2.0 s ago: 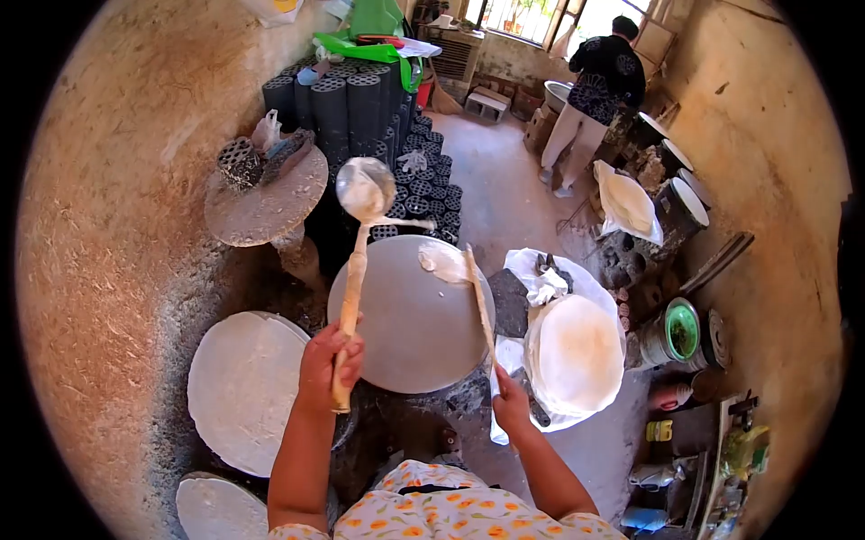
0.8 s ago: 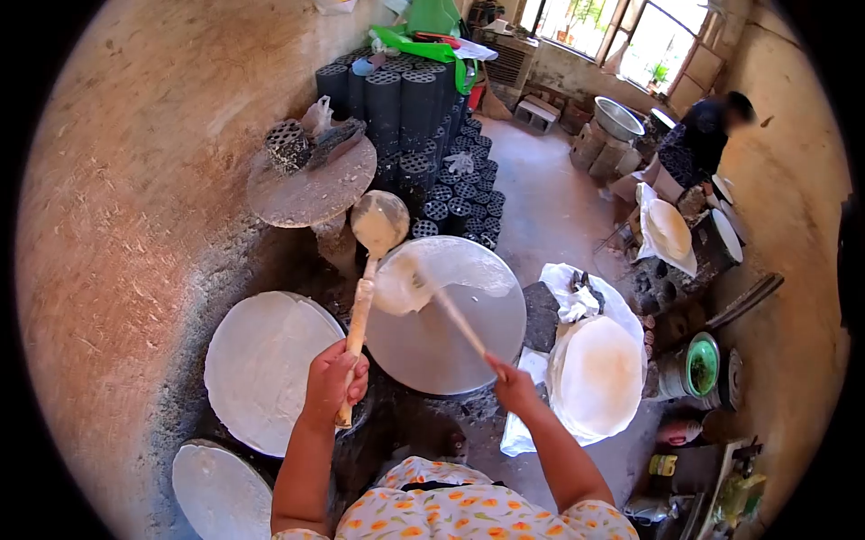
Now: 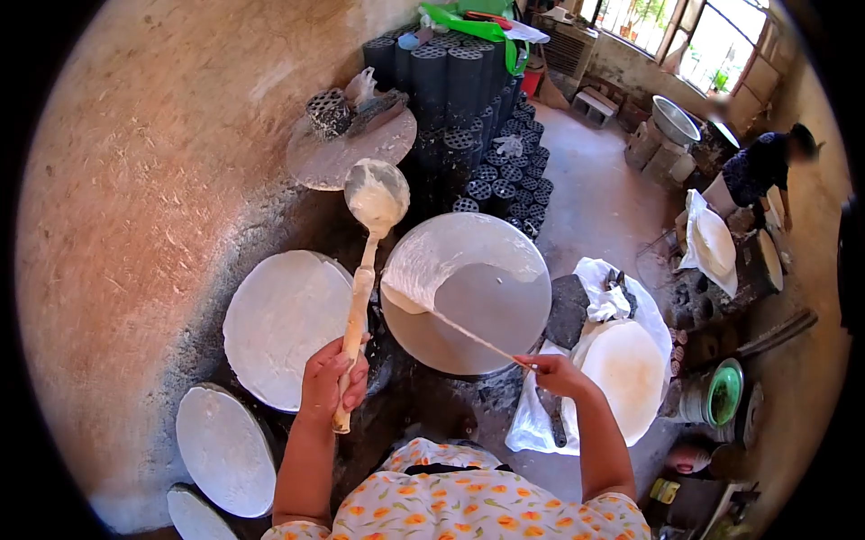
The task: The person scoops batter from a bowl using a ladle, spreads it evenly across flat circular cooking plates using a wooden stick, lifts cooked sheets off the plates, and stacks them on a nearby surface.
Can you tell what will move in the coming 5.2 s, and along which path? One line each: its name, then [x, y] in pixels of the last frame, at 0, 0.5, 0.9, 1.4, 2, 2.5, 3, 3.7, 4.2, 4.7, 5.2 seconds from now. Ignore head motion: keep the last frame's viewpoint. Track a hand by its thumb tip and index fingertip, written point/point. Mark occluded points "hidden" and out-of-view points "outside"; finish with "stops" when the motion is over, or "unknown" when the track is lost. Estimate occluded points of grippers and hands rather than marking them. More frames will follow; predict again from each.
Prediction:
metal ladle with wooden handle: [364, 277] [366, 309] [365, 334] [372, 353] [322, 374] [344, 372] [375, 356] [387, 346] [399, 349] [391, 358] [394, 359]
flat wooden spreading stick: [459, 328] [476, 318] [491, 328] [480, 368] [420, 366] [517, 378] [524, 347] [517, 276] [552, 300] [546, 296] [482, 351]
left hand: [347, 355]/[367, 339] [360, 374]/[372, 363] [367, 397]/[378, 383] [364, 416]/[376, 402] [310, 430]/[326, 419] [329, 424]/[336, 430] [358, 415]/[366, 422] [380, 415]/[389, 401] [387, 416]/[396, 402] [375, 422]/[385, 423] [379, 416]/[391, 407]
right hand: [539, 377]/[516, 356] [548, 357]/[526, 340] [563, 362]/[543, 346] [546, 427]/[534, 414] [456, 447]/[445, 426] [515, 457]/[515, 432] [542, 427]/[536, 406] [550, 347]/[544, 326] [562, 386]/[563, 355] [552, 379]/[549, 351] [521, 434]/[511, 410]

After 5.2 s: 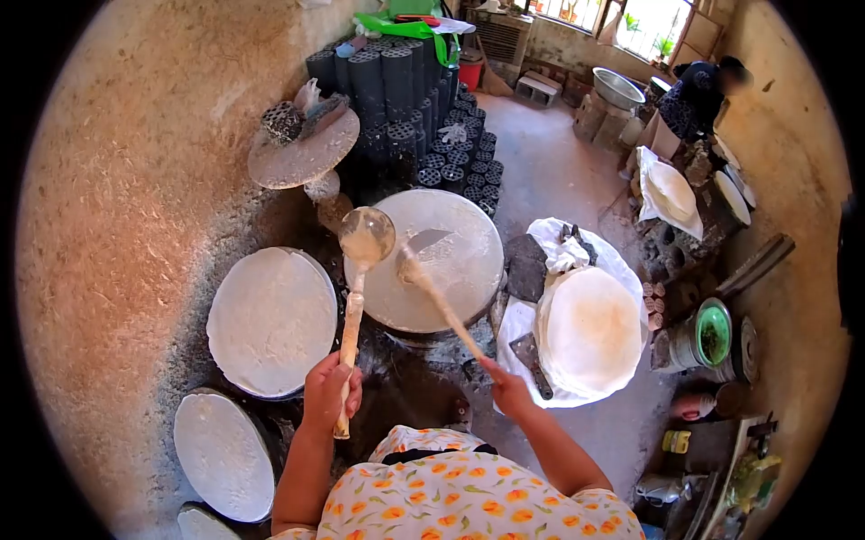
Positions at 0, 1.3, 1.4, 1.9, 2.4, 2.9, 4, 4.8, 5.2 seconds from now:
metal ladle with wooden handle: [354, 308] [340, 329] [341, 324] [364, 326] [379, 271] [382, 278] [297, 320] [186, 381] [201, 506]
flat wooden spreading stick: [445, 308] [462, 242] [435, 251] [427, 315] [436, 246] [425, 278] [407, 316] [363, 286] [266, 343]
left hand: [347, 364]/[359, 357] [339, 379]/[344, 390] [342, 374]/[345, 382] [369, 363]/[374, 368] [380, 306]/[383, 311] [390, 304]/[394, 309] [289, 372]/[305, 359] [195, 430]/[206, 411] outside/[231, 527]
right hand: [499, 385]/[483, 361] [492, 306]/[479, 277] [482, 317]/[466, 290] [473, 383]/[461, 351] [481, 323]/[470, 290] [462, 349]/[451, 313] [469, 385]/[449, 358] [431, 359]/[413, 330] [342, 375]/[322, 352]

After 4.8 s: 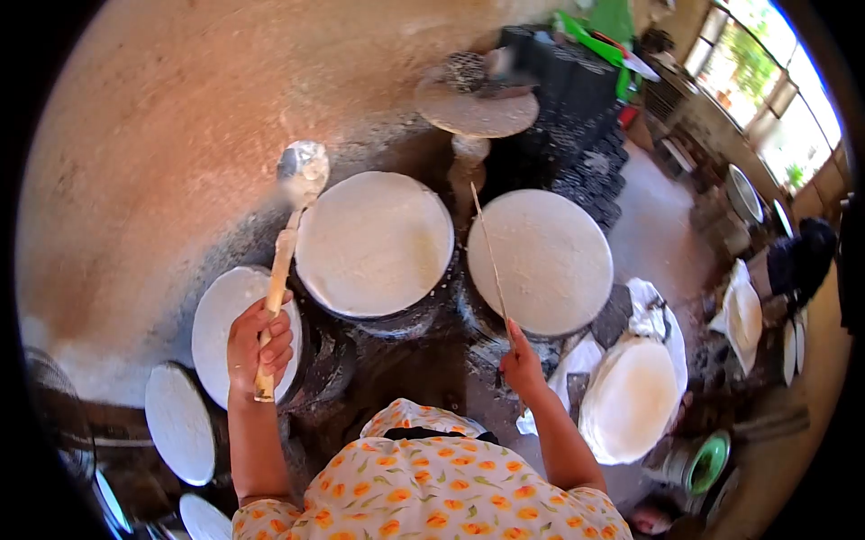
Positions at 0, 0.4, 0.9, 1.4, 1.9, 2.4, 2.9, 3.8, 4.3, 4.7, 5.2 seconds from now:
metal ladle with wooden handle: [283, 256] [209, 385] [177, 436] [222, 362] [371, 311] [399, 285] [172, 519] outside outside hidden outside
flat wooden spreading stick: [491, 256] [368, 260] [278, 301] [661, 202] [682, 466] [708, 347] [386, 234] [239, 443] [223, 474] [220, 491] [236, 521]
thin round cooked sheet: [374, 244] [374, 244] [368, 245] [545, 185] [642, 405] [631, 396] stops
left hand: [264, 310]/[286, 296] [218, 438]/[230, 420] [194, 481]/[198, 464] [214, 414]/[229, 399] [331, 361]/[355, 351] [354, 341]/[384, 334] outside outside outside unknown
right hand: [513, 352]/[515, 318] [427, 326]/[420, 296] [333, 312]/[328, 296] [578, 267]/[595, 228] [652, 454]/[650, 450] [652, 419]/[661, 404] [461, 321]/[444, 307] [314, 470]/[291, 454] [288, 482]/[265, 476] [283, 487]/[263, 484] [284, 505]/[265, 509]

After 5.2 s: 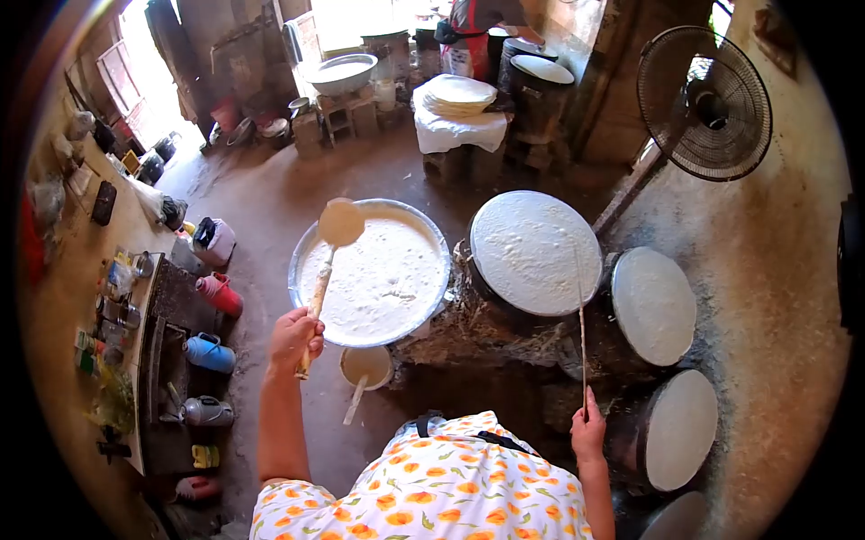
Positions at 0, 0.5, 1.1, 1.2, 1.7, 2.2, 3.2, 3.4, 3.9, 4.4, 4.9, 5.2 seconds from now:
metal ladle with wooden handle: [323, 281] [532, 270] [724, 501] [714, 524] outside outside [723, 515] [725, 512] [727, 498] [726, 495] [728, 490] [729, 486]
flat wooden spreading stick: [582, 328] [596, 350] [689, 527] outside outside outside outside outside outside outside [675, 528] [681, 529]
left hand: [314, 318]/[319, 319] [496, 306]/[494, 313] [697, 511]/[694, 514] [691, 531]/[689, 533] outside [701, 532]/[710, 537] [713, 507]/[709, 513] [713, 505]/[709, 510] [714, 493]/[711, 497] [712, 491]/[709, 496] stops
right hand: [581, 413]/[589, 389] [574, 457]/[589, 431] outside outside outside outside outside outside outside outside outside outside

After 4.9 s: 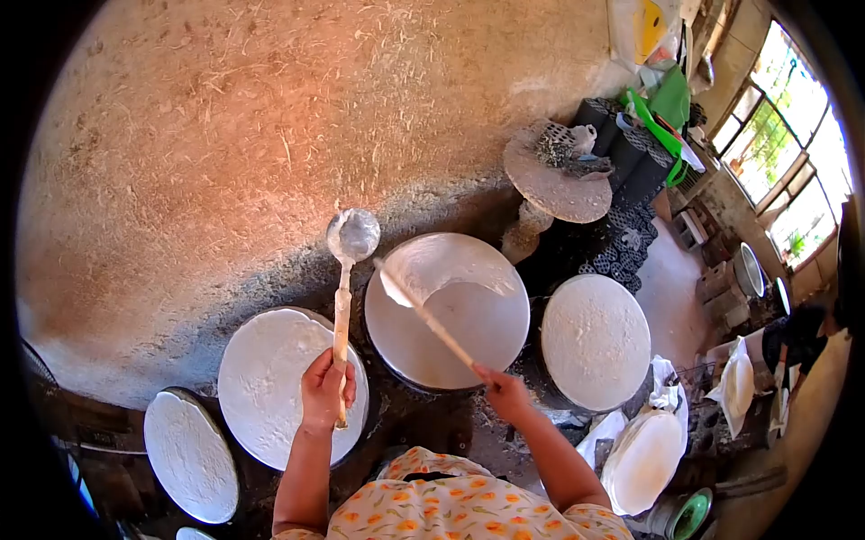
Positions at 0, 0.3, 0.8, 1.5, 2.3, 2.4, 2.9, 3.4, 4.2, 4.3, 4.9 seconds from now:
metal ladle with wooden handle: [342, 304] [333, 314] [337, 334] [352, 390] [280, 421] [275, 425] [291, 426] [331, 406] [380, 385] [371, 384] [357, 386]
flat wooden spreading stick: [428, 320] [431, 298] [429, 327] [487, 325] [461, 404] [474, 403] [479, 411] [481, 408] [516, 306] [517, 308] [525, 331]
left hand: [340, 361]/[349, 369] [335, 373]/[345, 381] [344, 395]/[355, 403] [367, 445]/[377, 452] [288, 476]/[302, 461] [282, 479]/[295, 465] [293, 480]/[307, 466] [332, 465]/[344, 451] [377, 445]/[388, 433] [358, 457]/[374, 439] [350, 454]/[367, 436]
right hand: [491, 390]/[478, 366] [489, 355]/[476, 331] [508, 368]/[485, 352] [534, 364]/[521, 345] [501, 475]/[490, 457] [504, 481]/[494, 462] [495, 487]/[488, 464] [509, 479]/[504, 461] [528, 369]/[525, 351] [536, 385]/[534, 364] [542, 407]/[540, 381]

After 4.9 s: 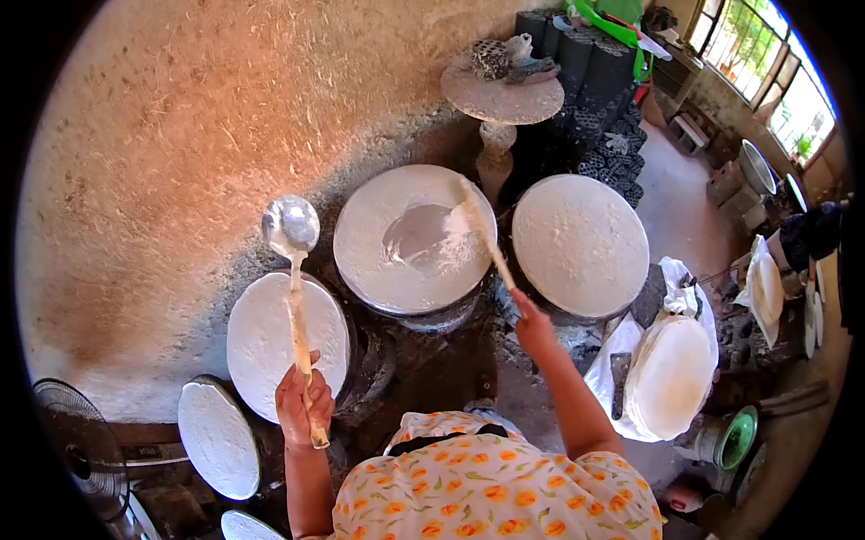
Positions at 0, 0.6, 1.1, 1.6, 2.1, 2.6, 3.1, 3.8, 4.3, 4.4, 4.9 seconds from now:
metal ladle with wooden handle: [296, 305] [311, 305] [313, 306] [286, 325] [292, 337] [304, 344] [324, 317] [323, 335] [295, 353] [281, 355] [190, 443]
flat wooden spreading stick: [489, 240] [448, 270] [451, 278] [429, 275] [461, 217] [456, 239] [428, 255] [395, 286] [451, 260] [474, 260] [458, 241]
left hand: [297, 372]/[317, 356] [309, 364]/[329, 352] [311, 364]/[330, 352] [292, 382]/[310, 368] [300, 398]/[317, 384] [311, 402]/[325, 390] [330, 360]/[337, 372] [322, 375]/[339, 370] [282, 405]/[310, 395] [271, 410]/[298, 401] [214, 496]/[221, 473]
right hand: [527, 320]/[518, 291] [512, 336]/[492, 310] [495, 352]/[486, 326] [501, 342]/[478, 319] [507, 285]/[493, 257] [495, 310]/[480, 279] [475, 299]/[456, 274] [468, 373]/[447, 340] [498, 344]/[485, 314] [510, 343]/[499, 314] [495, 310]/[482, 277]

